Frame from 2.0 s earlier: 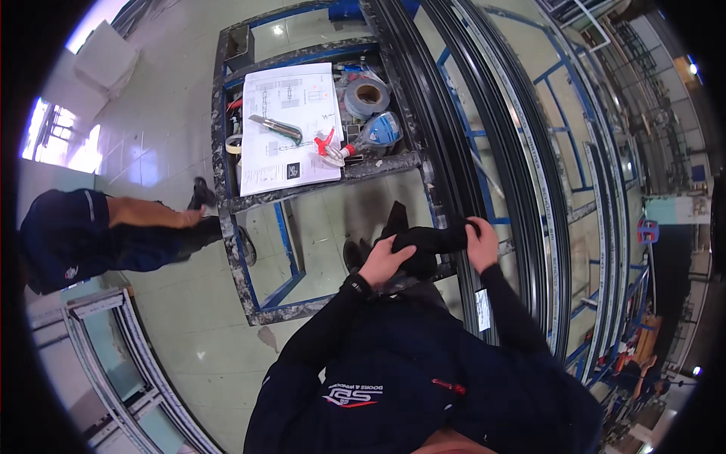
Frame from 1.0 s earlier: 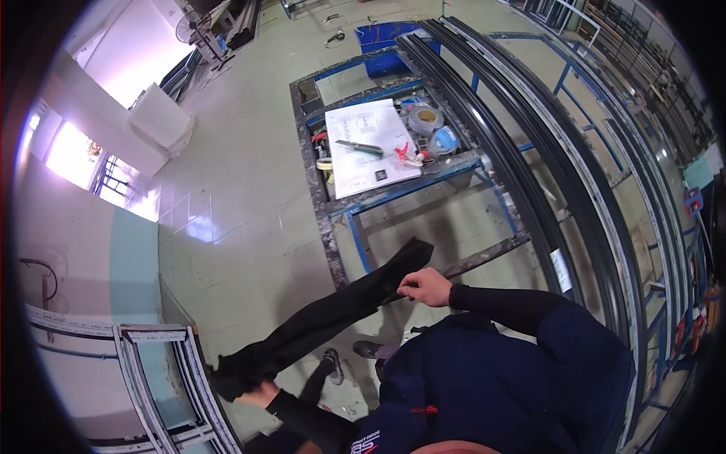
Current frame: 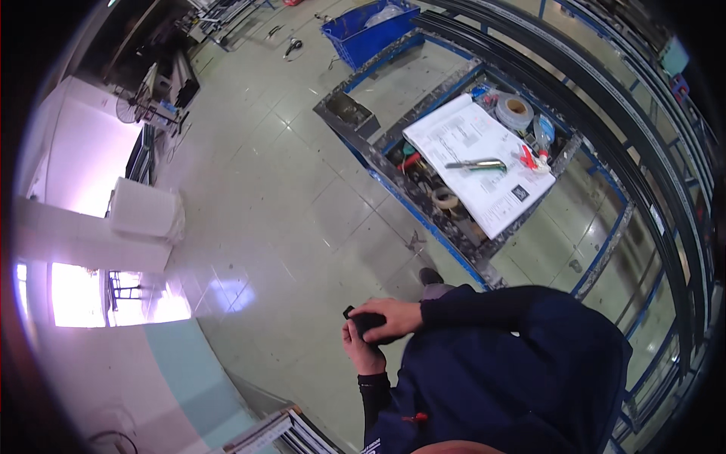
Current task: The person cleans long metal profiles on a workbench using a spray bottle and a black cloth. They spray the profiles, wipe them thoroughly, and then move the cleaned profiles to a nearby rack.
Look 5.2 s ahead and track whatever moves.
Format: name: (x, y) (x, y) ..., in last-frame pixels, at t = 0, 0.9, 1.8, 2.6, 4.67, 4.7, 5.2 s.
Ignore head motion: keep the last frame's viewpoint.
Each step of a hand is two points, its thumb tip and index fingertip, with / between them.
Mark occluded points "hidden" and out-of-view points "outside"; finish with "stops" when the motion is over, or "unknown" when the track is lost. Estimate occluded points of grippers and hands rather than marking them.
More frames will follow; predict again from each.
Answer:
black cloth: (366, 323) (274, 97) outside (512, 54) (520, 61) (517, 59) (489, 45)
left hand: (347, 323)/(354, 316) (275, 116)/(280, 109) outside (503, 76)/(529, 73) (502, 85)/(528, 85) (498, 84)/(525, 83) (469, 67)/(498, 67)
right hand: (369, 325)/(357, 308) (268, 81)/(272, 83) (387, 24)/(397, 27) (480, 88)/(473, 98) stops

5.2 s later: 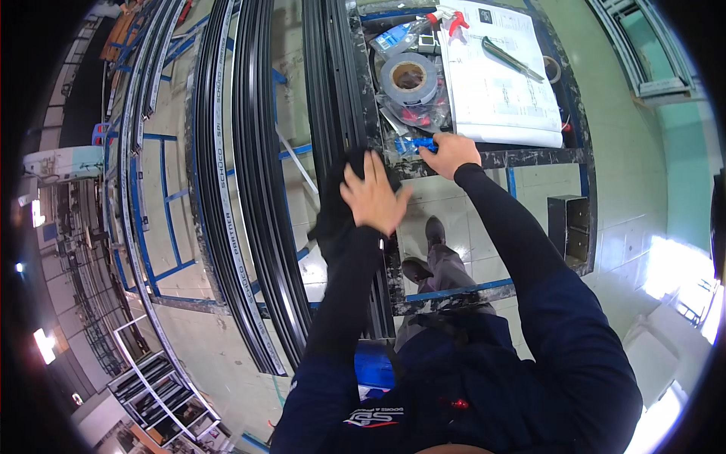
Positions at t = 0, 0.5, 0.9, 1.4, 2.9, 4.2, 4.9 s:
black cloth: (338, 204) (358, 137) (283, 128) (310, 107) (303, 114) stops
left hand: (407, 187)/(371, 152) (349, 103)/(331, 98) (214, 93)/(206, 98) (340, 103)/(334, 98) (351, 91)/(346, 90) (343, 84)/(335, 80) (337, 81)/(330, 76)

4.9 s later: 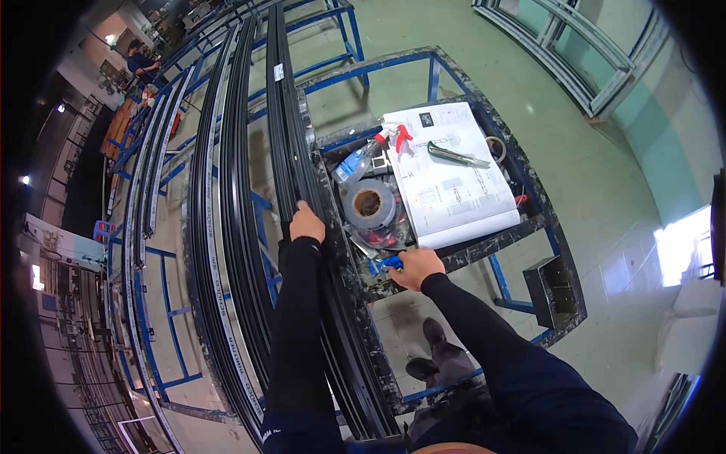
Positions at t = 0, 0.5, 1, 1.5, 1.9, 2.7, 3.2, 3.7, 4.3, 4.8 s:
black cloth: (285, 250) (290, 255) (285, 243) (303, 300) (288, 260) (303, 316) (283, 245) (291, 258) (327, 359) (313, 305)
left hand: (311, 215)/(305, 211) (324, 224)/(315, 214) (309, 202)/(303, 200) (338, 279)/(327, 279) (322, 221)/(308, 222) (337, 263)/(315, 253) (317, 203)/(303, 203) (327, 237)/(316, 220) (364, 348)/(354, 339) (350, 278)/(340, 267)
right hand: (393, 270)/(408, 266) (392, 270)/(407, 266) (394, 269)/(407, 266) (395, 264)/(408, 263) (395, 266)/(409, 265) (396, 263)/(406, 260) (395, 268)/(406, 268) (395, 270)/(404, 270) (380, 236)/(384, 227) (391, 142)/(401, 149)

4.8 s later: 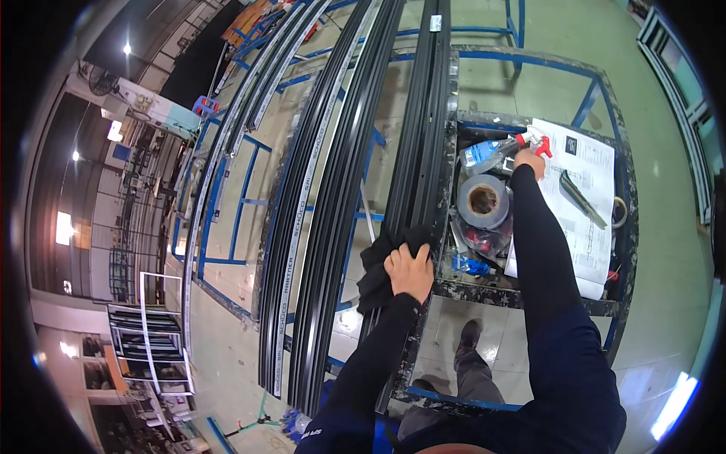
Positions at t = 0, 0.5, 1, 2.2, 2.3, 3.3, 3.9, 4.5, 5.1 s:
black cloth: (380, 270) (365, 326) (352, 424) (383, 446) (374, 440) (363, 432) stops
spray bottle with red trigger: (497, 151) (479, 232) outside outside outside outside (402, 452) outside (375, 453)
left hand: (426, 262)/(423, 247) (407, 336)/(403, 325) outside/(388, 425) (378, 439)/(375, 426) (357, 428)/(360, 421) (340, 417)/(347, 418) stops
right hand: (523, 145)/(529, 156) (484, 205)/(486, 196) outside/(374, 448) outside/(403, 447) outside/(404, 443) (383, 425)/(393, 414) (398, 403)/(407, 392) (389, 421)/(397, 409) (372, 422)/(379, 411)

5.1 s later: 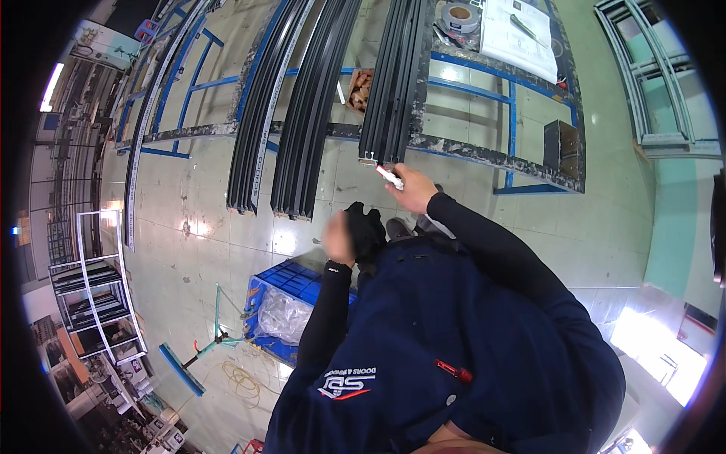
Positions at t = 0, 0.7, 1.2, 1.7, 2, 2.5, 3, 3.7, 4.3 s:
black cloth: (364, 233) (373, 199) (373, 201) (382, 203) (405, 200) (395, 113) (387, 195) (403, 134) (398, 190)
spray bottle with red trigger: (414, 199) (474, 97) (491, 38) (491, 47) stops
left hand: (338, 211)/(345, 216) (343, 177)/(351, 184) (348, 191)/(347, 192) (372, 193)/(371, 193) (386, 180)/(388, 179) (360, 184)/(362, 185) (348, 169)/(350, 170) (335, 203)/(337, 205) (361, 125)/(352, 116)
right hand: (389, 187)/(393, 175) (435, 115)/(433, 108) (496, 40)/(497, 45) (434, 173)/(429, 162) (415, 197)/(418, 185) (387, 108)/(396, 97) (386, 195)/(389, 191) (383, 150)/(388, 128) (412, 162)/(415, 152)

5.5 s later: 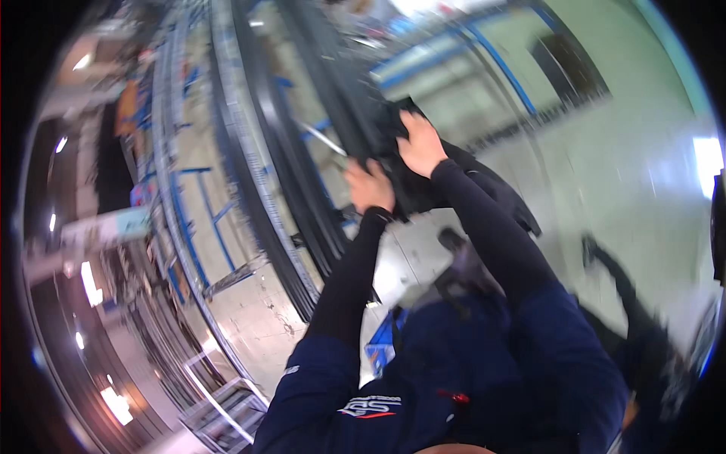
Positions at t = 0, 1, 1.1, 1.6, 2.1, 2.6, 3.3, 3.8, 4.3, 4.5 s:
black cloth: (425, 170) (446, 229) (442, 233) (441, 240) (458, 239) (417, 283) (409, 309) (420, 297) (426, 303) (403, 307)
left hand: (374, 162)/(354, 160) (427, 216)/(429, 206) (421, 224)/(424, 213) (435, 225)/(438, 217) (325, 220)/(338, 208) (415, 274)/(420, 267) (387, 293)/(380, 283) (411, 306)/(404, 296) (399, 286)/(405, 277) (385, 274)/(395, 261)
right hand: (407, 141)/(407, 121) (447, 203)/(451, 212) (449, 204)/(457, 214) (444, 257)/(435, 200) (587, 187)/(587, 172) (438, 308)/(425, 275) (412, 289)/(414, 281) (415, 318)/(420, 309) (440, 291)/(417, 280) (445, 325)/(427, 326)

